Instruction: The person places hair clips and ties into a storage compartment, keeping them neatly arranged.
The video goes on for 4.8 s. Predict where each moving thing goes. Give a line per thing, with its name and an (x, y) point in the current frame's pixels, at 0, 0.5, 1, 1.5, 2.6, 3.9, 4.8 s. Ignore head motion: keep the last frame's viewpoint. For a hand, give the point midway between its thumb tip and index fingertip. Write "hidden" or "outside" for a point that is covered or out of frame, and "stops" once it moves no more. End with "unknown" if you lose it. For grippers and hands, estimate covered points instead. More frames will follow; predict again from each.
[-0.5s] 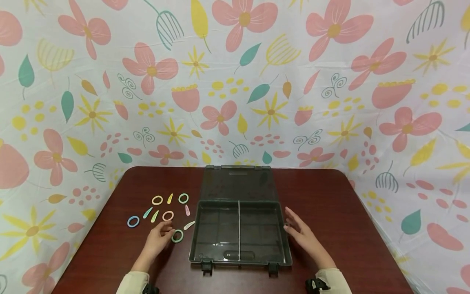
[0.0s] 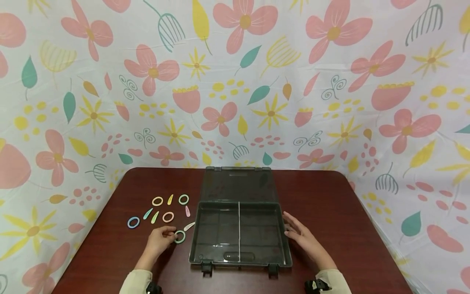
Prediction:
mint green hair tie: (179, 237) (180, 237) (180, 237) (179, 228) (215, 200) (231, 211) (232, 214)
left hand: (185, 233) (185, 234) (184, 233) (184, 224) (219, 197) (236, 210) (238, 213)

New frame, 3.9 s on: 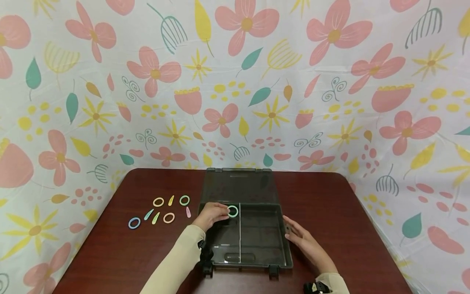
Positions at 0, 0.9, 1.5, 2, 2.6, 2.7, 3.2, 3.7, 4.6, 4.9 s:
left hand: (237, 211) (238, 214) (238, 213) (238, 212) (224, 204) (218, 201) (194, 192) (187, 194) (190, 201) (190, 201)

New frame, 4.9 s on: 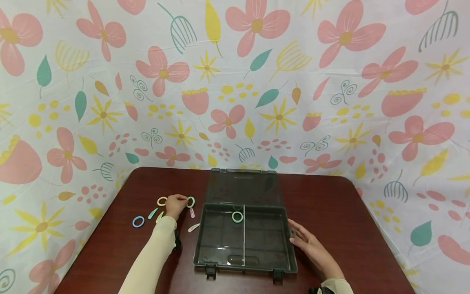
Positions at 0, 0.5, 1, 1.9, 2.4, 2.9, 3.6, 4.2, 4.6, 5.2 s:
mint green hair tie: (190, 202) (190, 198) (199, 193) (223, 198) (230, 204) (232, 210) (234, 213) stops
left hand: (194, 201) (196, 196) (203, 192) (227, 197) (234, 202) (237, 208) (238, 212) (239, 215) stops

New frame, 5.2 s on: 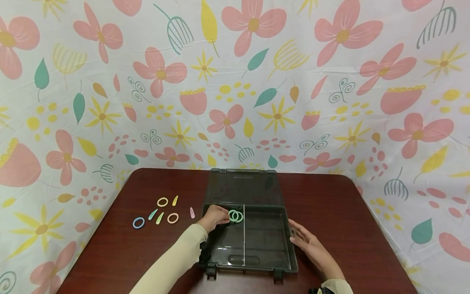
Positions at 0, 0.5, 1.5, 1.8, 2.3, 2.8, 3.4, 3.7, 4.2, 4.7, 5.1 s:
peach hair tie: (173, 218) (173, 218) (173, 218) (173, 218) (173, 218) (175, 219) (178, 222) (178, 218) (191, 205) (217, 205) (226, 210)
left hand: (238, 216) (235, 215) (192, 198) (179, 203) (177, 213) (178, 218) (181, 221) (182, 217) (195, 204) (222, 205) (231, 210)

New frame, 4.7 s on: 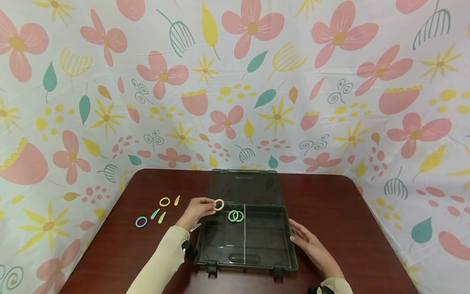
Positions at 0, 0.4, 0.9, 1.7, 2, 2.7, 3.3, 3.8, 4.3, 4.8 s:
peach hair tie: (218, 204) (227, 210) (228, 213) stops
yellow hair tie: (164, 202) (164, 202) (164, 202) (164, 202) (164, 202) (164, 202) (164, 202) (167, 202) (166, 204) (175, 196)
left hand: (223, 204) (232, 209) (233, 212) (229, 212) (221, 206) (174, 194) (166, 198) (171, 202) (173, 203) (183, 195)

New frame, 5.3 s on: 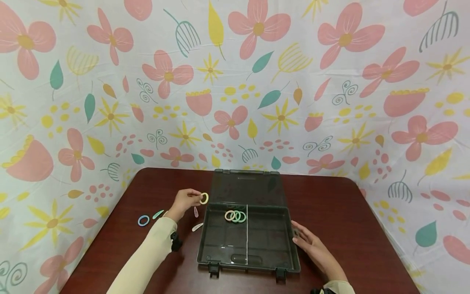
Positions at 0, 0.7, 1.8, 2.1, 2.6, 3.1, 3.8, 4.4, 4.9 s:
yellow hair tie: (203, 198) (223, 207) (226, 215) stops
blue hair tie: (143, 220) (143, 220) (143, 220) (143, 220) (143, 220) (143, 220) (143, 220) (146, 221) (154, 212)
left hand: (209, 196) (228, 205) (230, 212) (229, 209) (203, 199) (163, 203) (147, 216) (149, 221) (157, 211)

